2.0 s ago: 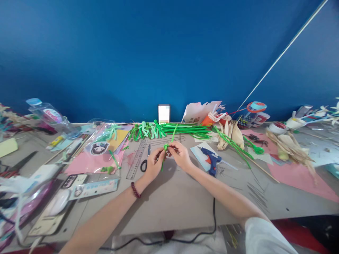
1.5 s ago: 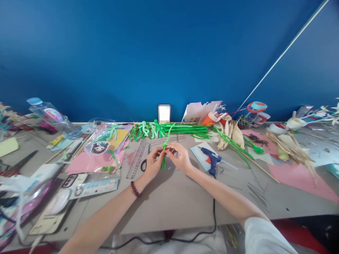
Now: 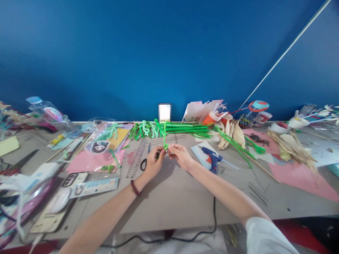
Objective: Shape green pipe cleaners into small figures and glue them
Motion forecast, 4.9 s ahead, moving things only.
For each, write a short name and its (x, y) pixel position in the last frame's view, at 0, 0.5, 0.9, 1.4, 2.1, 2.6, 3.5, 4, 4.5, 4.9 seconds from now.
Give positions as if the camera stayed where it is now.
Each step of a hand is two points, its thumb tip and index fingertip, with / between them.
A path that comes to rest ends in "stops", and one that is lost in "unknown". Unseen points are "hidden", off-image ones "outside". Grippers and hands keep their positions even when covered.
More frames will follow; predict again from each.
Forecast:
right hand: (168, 147)/(169, 151) (170, 145)/(171, 146) (168, 148)/(166, 147) (168, 148)/(168, 149) (170, 145)/(170, 149) (172, 143)/(171, 144) (169, 148)/(170, 146) (168, 150)/(167, 149) (168, 150)/(167, 152) (171, 145)/(169, 149)

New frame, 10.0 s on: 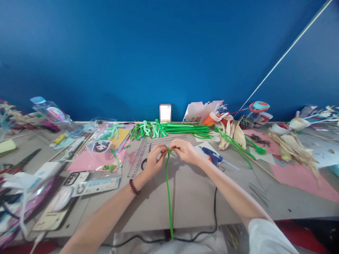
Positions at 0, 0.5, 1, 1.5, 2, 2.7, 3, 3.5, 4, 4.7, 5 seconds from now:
knotted green pipe cleaner figure with long stem: (169, 151) (168, 149) (168, 149) (167, 148) (167, 148) (169, 150) (169, 150) (170, 149) (171, 149) (173, 143) (168, 144)
right hand: (173, 148)/(170, 151) (172, 148)/(170, 150) (173, 148)/(172, 150) (172, 148)/(170, 148) (171, 147)/(168, 147) (173, 148)/(172, 150) (173, 148)/(172, 151) (172, 148)/(171, 148) (173, 146)/(173, 149) (178, 140)/(178, 142) (173, 144)/(173, 145)

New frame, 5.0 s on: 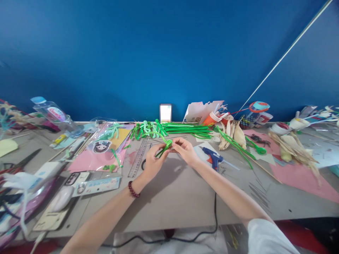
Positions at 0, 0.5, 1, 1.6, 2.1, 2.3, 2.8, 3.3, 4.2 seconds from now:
left hand: (168, 151)/(167, 147) (166, 151)/(168, 151) (166, 152)/(168, 153) (166, 151)/(168, 151) (167, 151)/(167, 150) (168, 151)/(165, 151) (168, 151)/(165, 150) (167, 152)/(167, 152) (167, 150)/(169, 151)
right hand: (173, 144)/(173, 145) (170, 148)/(170, 150) (169, 149)/(169, 151) (169, 149)/(169, 151) (174, 144)/(173, 146) (173, 145)/(172, 146) (169, 149)/(168, 149) (169, 149)/(170, 152) (172, 146)/(172, 149)

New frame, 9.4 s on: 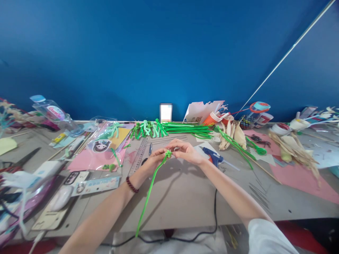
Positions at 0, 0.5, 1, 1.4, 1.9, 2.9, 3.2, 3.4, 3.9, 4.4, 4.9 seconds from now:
right hand: (173, 154)/(166, 149) (172, 157)/(167, 155) (173, 145)/(168, 142) (171, 147)/(168, 148) (170, 146)/(167, 144) (170, 147)/(167, 146) (171, 146)/(167, 146) (171, 146)/(168, 144) (173, 144)/(168, 141) (214, 161)/(211, 158) (216, 177)/(214, 168)

